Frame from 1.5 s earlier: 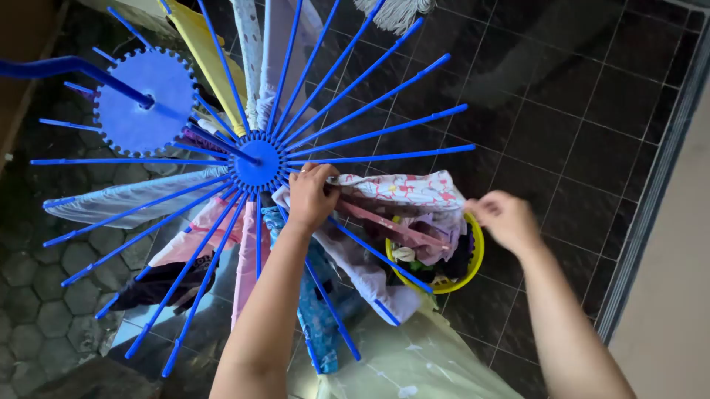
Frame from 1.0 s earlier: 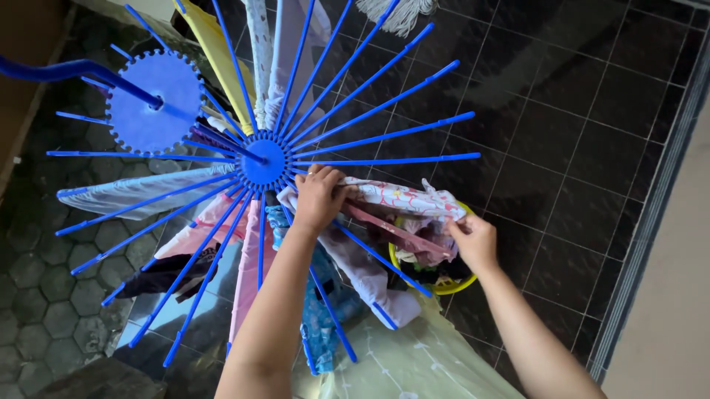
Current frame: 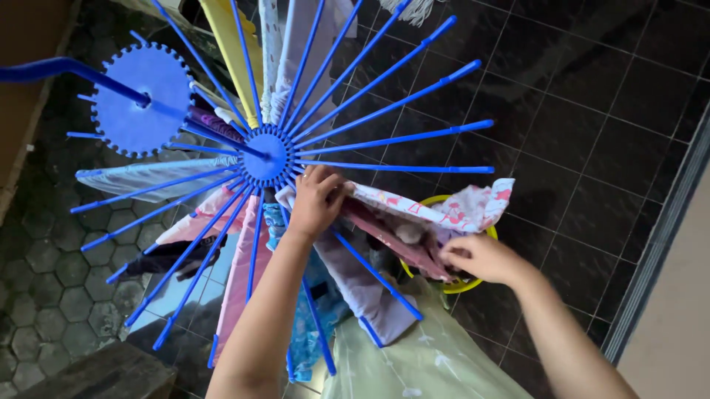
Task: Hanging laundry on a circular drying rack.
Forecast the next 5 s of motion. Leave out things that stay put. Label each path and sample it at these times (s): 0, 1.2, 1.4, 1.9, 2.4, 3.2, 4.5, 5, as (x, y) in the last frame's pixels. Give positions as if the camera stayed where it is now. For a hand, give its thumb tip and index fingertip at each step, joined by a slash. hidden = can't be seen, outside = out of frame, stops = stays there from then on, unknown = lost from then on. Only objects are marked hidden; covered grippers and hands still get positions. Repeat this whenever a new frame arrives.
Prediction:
white garment with red floral print: (427, 211) (335, 176) (339, 179) (371, 200) (379, 200) (381, 192) (419, 170) (419, 170)
blue circular drying rack: (265, 156) (253, 147) (252, 148) (254, 146) (262, 150) (277, 151) hidden hidden
left hand: (348, 191)/(345, 184) (337, 197)/(314, 164) (335, 198)/(309, 165) (334, 199)/(302, 161) (338, 200)/(306, 163) (345, 193)/(310, 165) (463, 270)/(457, 258) (448, 264)/(434, 249)
right hand: (445, 257)/(444, 253) (328, 180)/(334, 178) (334, 188)/(337, 179) (403, 231)/(403, 217) (447, 241)/(450, 231) (459, 232)/(460, 226) (493, 271)/(491, 263) (481, 269)/(480, 262)

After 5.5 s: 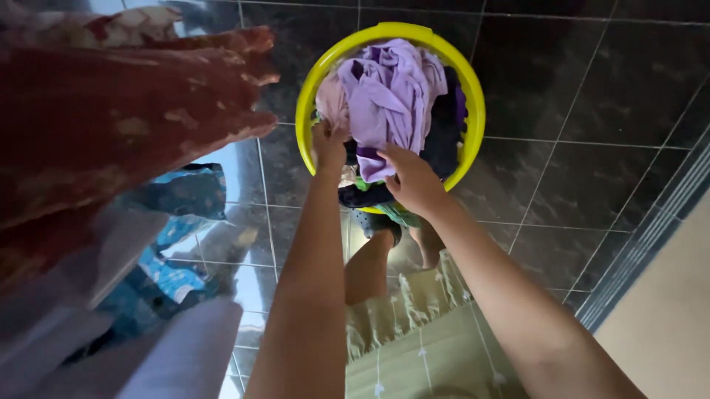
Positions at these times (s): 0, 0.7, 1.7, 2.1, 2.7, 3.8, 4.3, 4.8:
pink cartoon-print shirt: (332, 102) (356, 255) hidden hidden hidden hidden hidden hidden
left hand: (344, 122)/(334, 123) (367, 259)/(349, 239) unknown
right hand: (388, 178)/(382, 151) (388, 240)/(396, 191) unknown

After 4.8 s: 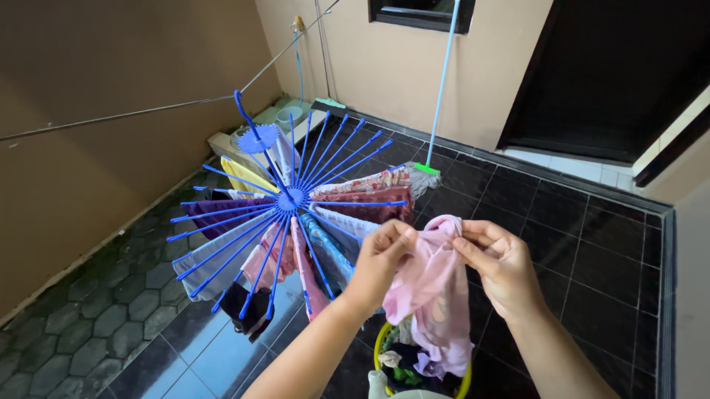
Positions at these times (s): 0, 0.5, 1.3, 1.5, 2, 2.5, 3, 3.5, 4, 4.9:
pink cartoon-print shirt: (433, 283) (431, 280) (427, 295) (433, 295) (433, 277) (468, 252) (438, 269) (400, 289) (416, 293) (414, 277)
left hand: (413, 231)/(416, 241) (371, 245)/(372, 243) (426, 276)/(417, 239) (395, 273)/(394, 262) (420, 277)/(408, 244) (380, 276)/(362, 245) (361, 250)/(372, 245) (386, 246)/(405, 247) (389, 264)/(380, 247) (324, 217)/(333, 221)
right hand: (460, 241)/(456, 226) (532, 245)/(544, 224) (470, 256)/(461, 248) (488, 230)/(478, 233) (459, 268)/(454, 255) (553, 213)/(551, 215) (506, 252)/(499, 228) (444, 265)/(443, 256) (445, 243)/(441, 241) (486, 235)/(487, 235)

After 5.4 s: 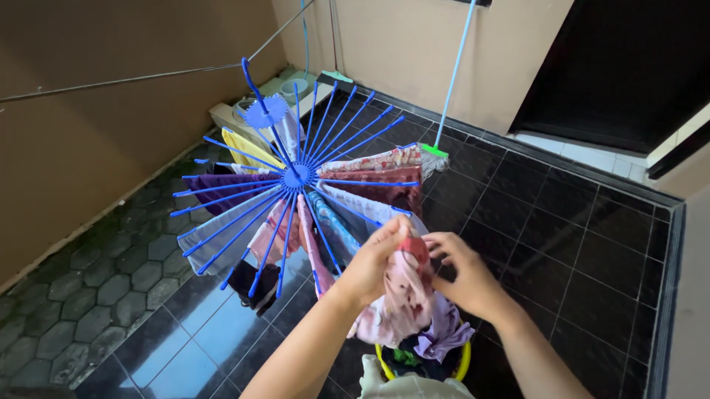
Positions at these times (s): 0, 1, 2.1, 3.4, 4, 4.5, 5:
pink cartoon-print shirt: (402, 288) (443, 279) (437, 281) (423, 281) (435, 256) (466, 274) (394, 291)
left hand: (405, 231)/(407, 233) (420, 265)/(430, 268) (402, 254)/(418, 241) (403, 243)/(438, 250) (412, 280)/(416, 261) (401, 315)/(386, 307) (420, 278)/(426, 258)
right hand: (427, 274)/(424, 243) (463, 229)/(450, 230) (477, 244)/(475, 255) (440, 254)/(444, 238) (471, 221)/(490, 221) (517, 198)/(537, 211) (427, 301)/(429, 237)

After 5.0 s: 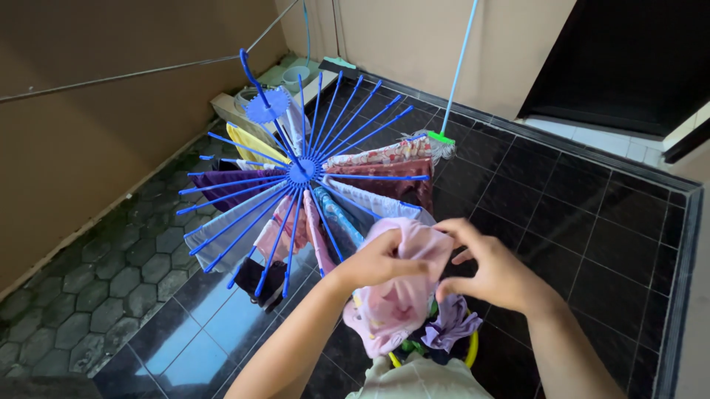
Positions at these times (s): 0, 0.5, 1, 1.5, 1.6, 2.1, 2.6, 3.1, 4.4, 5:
pink cartoon-print shirt: (399, 283) (434, 261) (423, 283) (410, 283) (412, 278) (384, 277) (398, 274) (349, 294) (248, 322) (160, 328)
left hand: (425, 270)/(432, 249) (383, 264)/(382, 255) (389, 248)/(407, 243) (399, 275)/(395, 275) (384, 256)/(394, 263) (373, 251)/(394, 249) (367, 344)/(364, 320) (249, 305)/(237, 286) (103, 341)/(94, 331) outside/(100, 309)
right hand: (433, 293)/(435, 228) (472, 234)/(472, 226) (438, 271)/(431, 228) (454, 239)/(444, 224) (444, 241)/(434, 236) (406, 262)/(408, 253) (461, 225)/(462, 231) (447, 210)/(463, 214) (330, 289)/(323, 250) (269, 235)/(226, 240)

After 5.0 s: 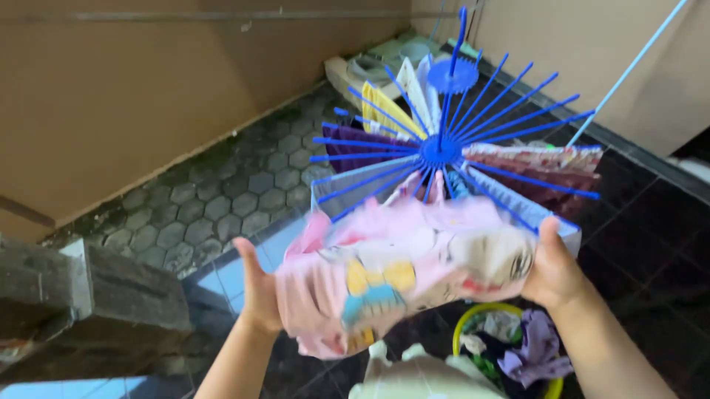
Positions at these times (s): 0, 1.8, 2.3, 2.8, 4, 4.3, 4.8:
pink cartoon-print shirt: (405, 272) outside outside outside (571, 142) (571, 147) (549, 149)
blue circular drying rack: (440, 151) (440, 151) (440, 151) (440, 151) (448, 151) (456, 151) (447, 160)
left hand: (236, 244)/(334, 236) (618, 22)/(634, 36) (687, 51)/(688, 68) (638, 89)/(637, 104) (484, 149)/(485, 142) (510, 154)/(506, 152) (482, 160)/(478, 155)

